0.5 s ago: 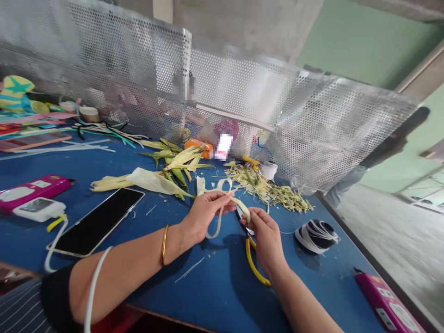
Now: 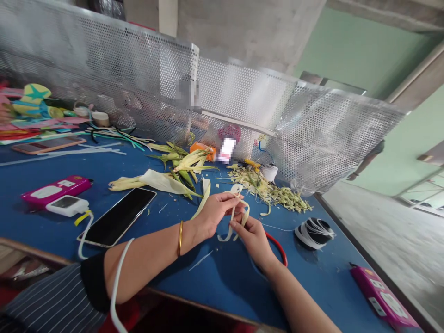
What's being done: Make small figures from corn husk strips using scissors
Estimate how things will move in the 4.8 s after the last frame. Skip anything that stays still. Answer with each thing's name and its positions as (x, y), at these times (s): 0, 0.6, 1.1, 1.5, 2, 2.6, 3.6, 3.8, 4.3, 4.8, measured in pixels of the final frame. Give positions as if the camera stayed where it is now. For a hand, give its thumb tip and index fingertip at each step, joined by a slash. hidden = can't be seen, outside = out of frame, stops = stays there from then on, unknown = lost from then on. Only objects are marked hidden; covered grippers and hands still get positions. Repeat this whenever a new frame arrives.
knotted pale corn husk strips: (237, 200) (233, 194) (229, 194) stops
left hand: (244, 200)/(244, 200) (232, 186)/(238, 194) (232, 190)/(236, 195) (234, 192)/(236, 196) (231, 191)/(235, 196) (230, 186)/(234, 191) (229, 189)/(233, 194) stops
right hand: (230, 221)/(232, 228) (249, 207)/(245, 218) (250, 209)/(247, 220) (252, 209)/(249, 221) (252, 214)/(258, 225) stops

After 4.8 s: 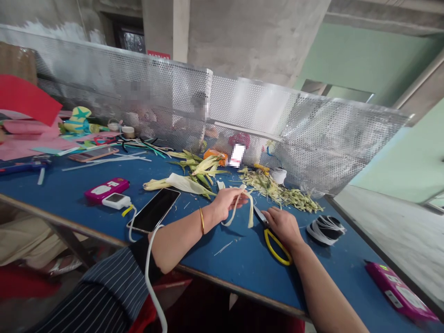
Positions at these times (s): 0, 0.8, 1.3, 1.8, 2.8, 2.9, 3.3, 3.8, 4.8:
right hand: (263, 211)/(269, 222) (261, 211)/(268, 221) (260, 211)/(267, 222) (261, 210)/(267, 220) (263, 210)/(269, 219) (263, 210)/(269, 219) (264, 208)/(267, 216) (248, 200)/(251, 211) (248, 208)/(254, 220)

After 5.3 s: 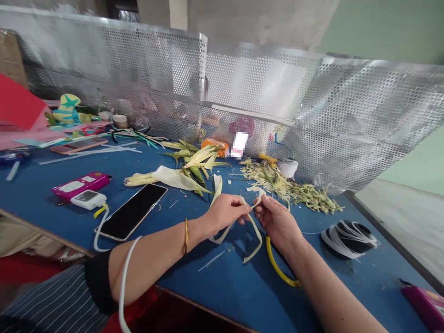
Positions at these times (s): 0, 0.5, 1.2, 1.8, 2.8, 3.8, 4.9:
knotted pale corn husk strips: (250, 209) (252, 211) (242, 207) (236, 198) (248, 203) stops
left hand: (253, 209)/(249, 217) (258, 215)/(253, 223) (245, 206)/(246, 212) (242, 196)/(246, 201) (251, 201)/(253, 205) (249, 203)/(250, 201) (247, 198)/(247, 197)
right hand: (260, 195)/(257, 201) (259, 196)/(258, 207) (247, 217)/(242, 217) (239, 225)/(230, 219) (249, 201)/(251, 210) (255, 207)/(245, 205) (261, 203)/(259, 198)

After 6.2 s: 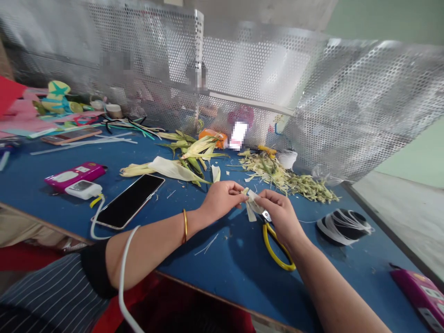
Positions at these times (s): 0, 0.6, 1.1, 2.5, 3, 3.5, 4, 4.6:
knotted pale corn husk strips: (250, 198) (250, 200) (252, 207) (258, 225) (257, 212) (252, 204) (250, 198) (246, 188)
left hand: (248, 197)/(247, 196) (251, 201)/(247, 202) (253, 211)/(251, 212) (254, 228)/(254, 240) (255, 214)/(260, 219) (257, 206)/(256, 212) (257, 204)/(252, 210) (251, 195)/(250, 195)
right hand: (254, 198)/(260, 207) (248, 196)/(253, 205) (249, 197)/(253, 201) (271, 183)/(273, 189) (269, 184)/(271, 191) (264, 186)/(266, 178) (261, 192)/(261, 201) (255, 204)/(242, 199)

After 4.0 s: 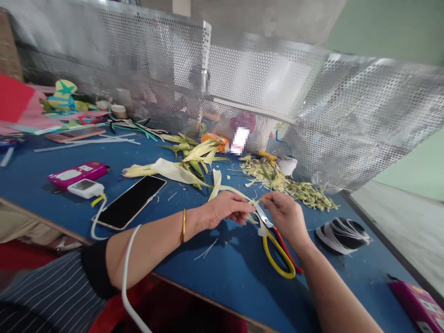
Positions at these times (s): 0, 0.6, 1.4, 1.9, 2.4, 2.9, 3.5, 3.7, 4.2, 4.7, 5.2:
knotted pale corn husk strips: (251, 203) (247, 193) (243, 196) (245, 198) (244, 197) (255, 220) (256, 223) (255, 212) (250, 217) (249, 213) (252, 220)
left hand: (258, 209)/(252, 215) (252, 200)/(251, 200) (252, 199)/(247, 198) (250, 199)/(250, 199) (254, 196)/(248, 200) (263, 228)/(257, 228) (257, 230)/(257, 233) (260, 217)/(258, 220) (258, 215)/(252, 222) (259, 204)/(257, 218) (266, 215)/(258, 227)
right hand: (262, 198)/(262, 207) (255, 209)/(243, 204) (245, 224)/(233, 226) (253, 200)/(251, 205) (251, 209)/(250, 217) (251, 205)/(251, 208) (253, 201)/(255, 209) (256, 199)/(256, 208) (258, 199)/(257, 196) (259, 199)/(256, 199) (252, 201)/(251, 211)

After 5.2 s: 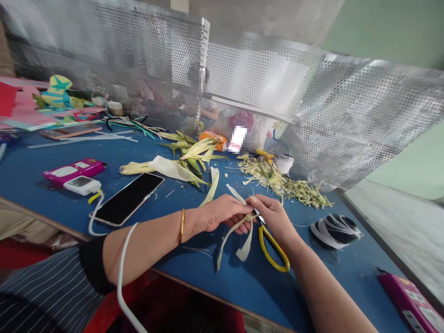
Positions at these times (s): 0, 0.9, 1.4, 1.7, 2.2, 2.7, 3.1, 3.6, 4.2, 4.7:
knotted pale corn husk strips: (248, 216) (240, 197) (241, 196) (242, 192) (240, 195) (241, 195) (242, 192) (243, 194) (246, 203) (246, 202)
left hand: (262, 211)/(254, 223) (249, 194)/(246, 199) (251, 195)/(246, 199) (250, 187)/(249, 196) (253, 191)/(244, 196) (251, 199)/(242, 202) (246, 184)/(245, 195) (247, 195)/(247, 196) (255, 203)/(249, 205) (255, 206)/(250, 206)
right hand: (249, 198)/(247, 208) (244, 208)/(237, 209) (243, 217)/(236, 224) (243, 211)/(238, 215) (242, 201)/(241, 206) (248, 206)/(253, 221) (250, 204)/(253, 219) (245, 203)/(249, 221) (249, 202)/(247, 211) (243, 207)/(245, 215)

